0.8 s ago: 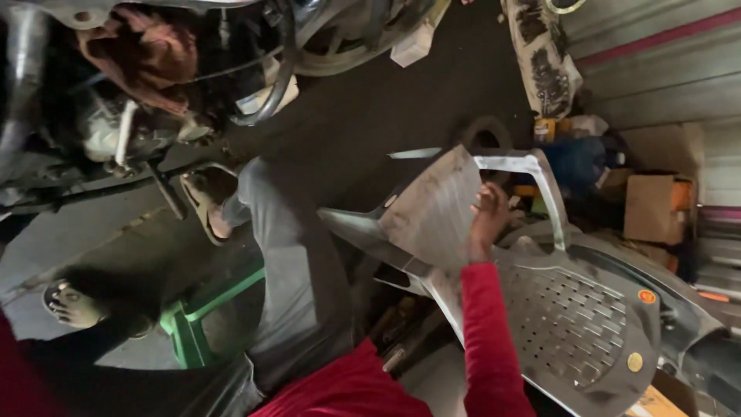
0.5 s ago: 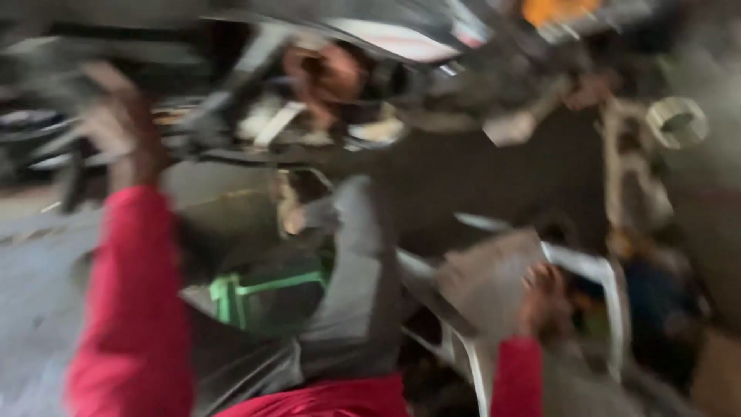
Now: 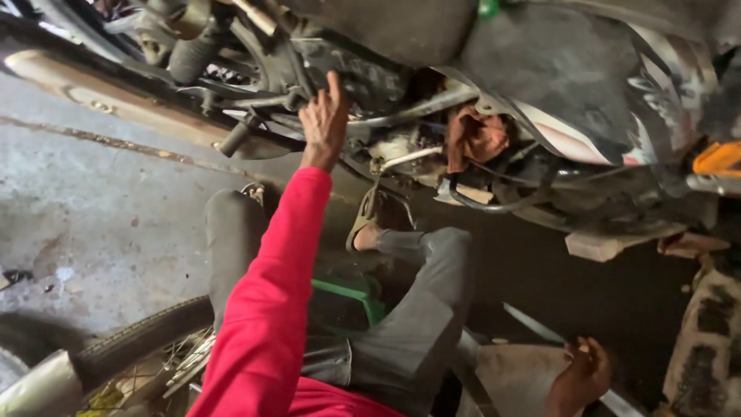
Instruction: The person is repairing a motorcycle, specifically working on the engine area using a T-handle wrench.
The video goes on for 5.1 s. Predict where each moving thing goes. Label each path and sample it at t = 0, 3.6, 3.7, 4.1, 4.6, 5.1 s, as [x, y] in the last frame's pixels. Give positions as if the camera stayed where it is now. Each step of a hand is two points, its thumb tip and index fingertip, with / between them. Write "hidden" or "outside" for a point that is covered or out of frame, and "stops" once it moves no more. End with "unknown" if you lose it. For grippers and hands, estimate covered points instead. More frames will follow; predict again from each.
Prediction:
left hand: [349, 103]/[327, 70] [356, 146]/[350, 131] [383, 162]/[375, 144] [356, 185]/[347, 178] [338, 180]/[334, 167] [340, 188]/[337, 185]

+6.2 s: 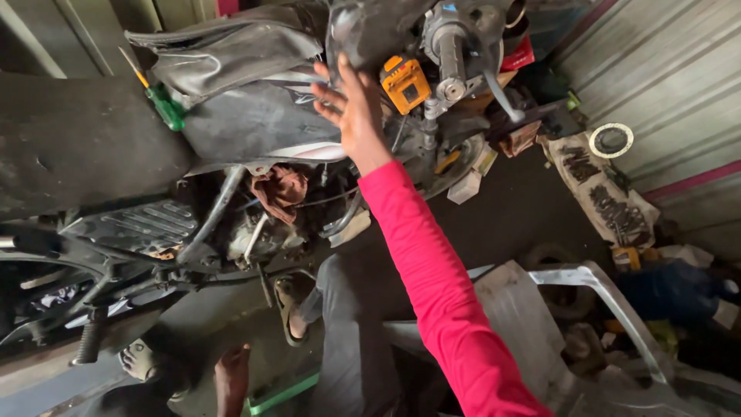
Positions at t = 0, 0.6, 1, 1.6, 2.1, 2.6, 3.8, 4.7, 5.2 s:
reddish-brown cloth rag: [279, 190] [279, 190] [279, 190] [279, 190] [279, 190] [279, 190] [279, 180] [320, 175] [348, 174]
dark plastic motorcycle side panel: [370, 30] [363, 9] [349, 15] [361, 65] [336, 50] stops
left hand: [247, 345]/[242, 347] [246, 347]/[237, 349] [245, 353]/[235, 357] [240, 362]/[235, 367] [239, 357]/[234, 358] [242, 351]/[236, 352] [257, 344]/[254, 345] stops
right hand: [343, 56]/[340, 67] [320, 46]/[317, 49] [319, 55]/[308, 46] [332, 87]/[335, 79] [306, 154]/[302, 138] [411, 245]/[401, 238] [280, 215]/[263, 206] [340, 174]/[339, 163] [381, 165]/[379, 160]

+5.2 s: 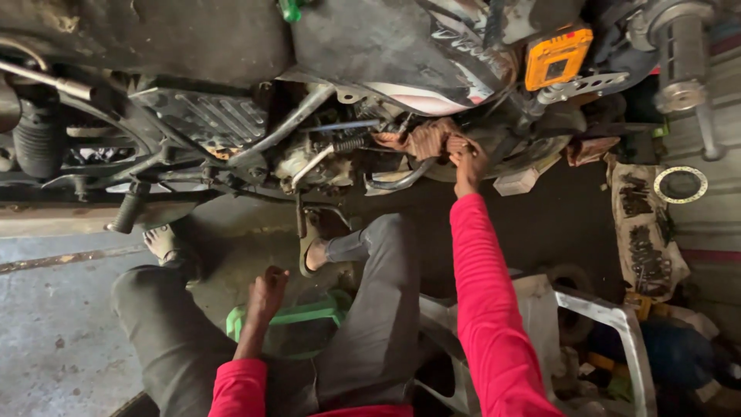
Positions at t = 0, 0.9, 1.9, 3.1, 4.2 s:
reddish-brown cloth rag: [426, 139] [450, 127] [439, 143] stops
T-handle wrench: [345, 125] [345, 125] [333, 133] [362, 153] [305, 197]
left hand: [287, 271]/[281, 271] [280, 276]/[275, 276] [285, 279]/[281, 281] [295, 276]/[290, 275] [293, 194]/[309, 189]
right hand: [465, 143]/[465, 137] [487, 123]/[488, 116] [355, 133]/[347, 122] [367, 176]/[353, 170] [294, 297]/[288, 286]

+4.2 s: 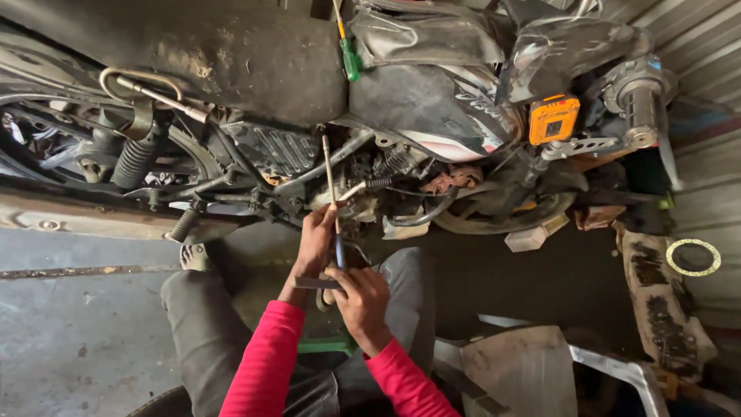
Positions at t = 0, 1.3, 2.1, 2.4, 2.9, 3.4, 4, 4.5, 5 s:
T-handle wrench: [336, 220] [330, 220] [333, 218] [346, 218] [332, 209] [333, 206] [331, 198] [348, 202] [350, 225]
left hand: [334, 207]/[346, 206] [325, 206]/[335, 208] [294, 274]/[307, 294] [335, 264]/[329, 278] [313, 240]/[320, 248] [337, 205]/[344, 220] [336, 204]/[337, 215] [348, 193]/[351, 208] [337, 166]/[343, 180]
right hand: [332, 282]/[330, 270] [324, 270]/[321, 257] [339, 263]/[330, 246] [363, 291]/[366, 280] [339, 271]/[339, 260] [360, 273]/[349, 269] [336, 287]/[329, 256] [362, 265]/[358, 245] [351, 293]/[370, 274]

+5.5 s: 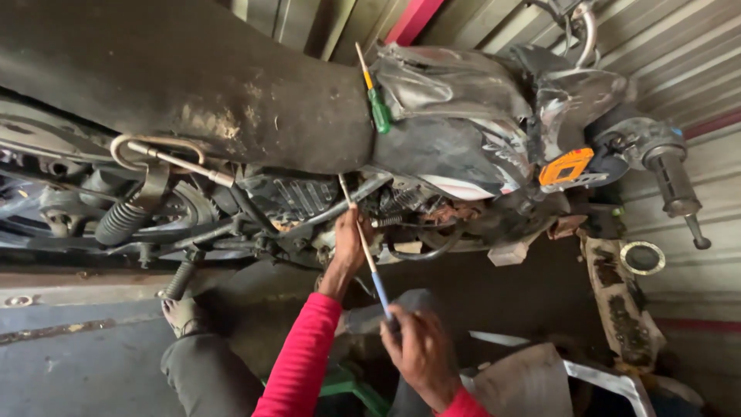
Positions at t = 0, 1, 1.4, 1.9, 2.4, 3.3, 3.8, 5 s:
T-handle wrench: [369, 261] [368, 273] [366, 269] [365, 270] [368, 273] [363, 278] [362, 280] [371, 281]
left hand: [352, 206]/[358, 223] [356, 206]/[360, 224] [356, 202]/[359, 219] [354, 200]/[359, 217] [354, 200]/[360, 214] [351, 202]/[355, 219] [353, 204]/[357, 218] [345, 337]/[348, 349]

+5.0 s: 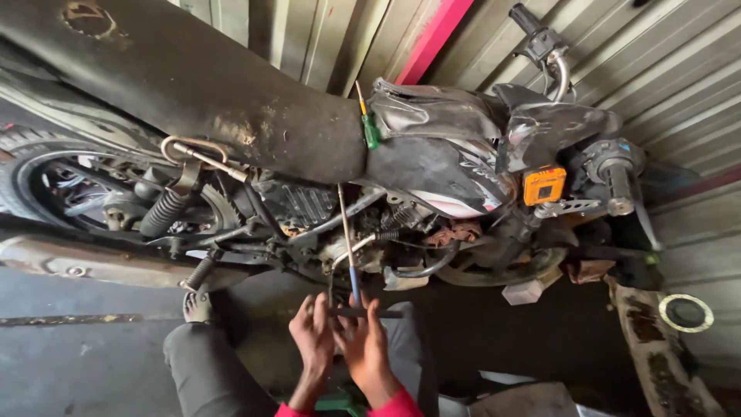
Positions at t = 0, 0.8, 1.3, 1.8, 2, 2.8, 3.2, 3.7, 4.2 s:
T-handle wrench: [351, 255] [336, 257] [334, 254] [340, 246] [341, 245] [340, 255] [334, 264] [328, 251] [340, 257]
left hand: [323, 298]/[325, 311] [327, 327]/[331, 329] [324, 321]/[324, 304] [337, 303]/[316, 293] [346, 307]/[335, 295] [344, 315]/[336, 307] [328, 336]/[339, 314] [317, 340]/[321, 325] [311, 339]/[305, 336]
right hand: [373, 310]/[363, 297] [355, 313]/[370, 299] [367, 319]/[367, 301] [346, 311]/[339, 305] [347, 322]/[345, 311] [328, 327]/[329, 321] [359, 329]/[360, 319] [286, 326]/[302, 312] [310, 310]/[323, 306]

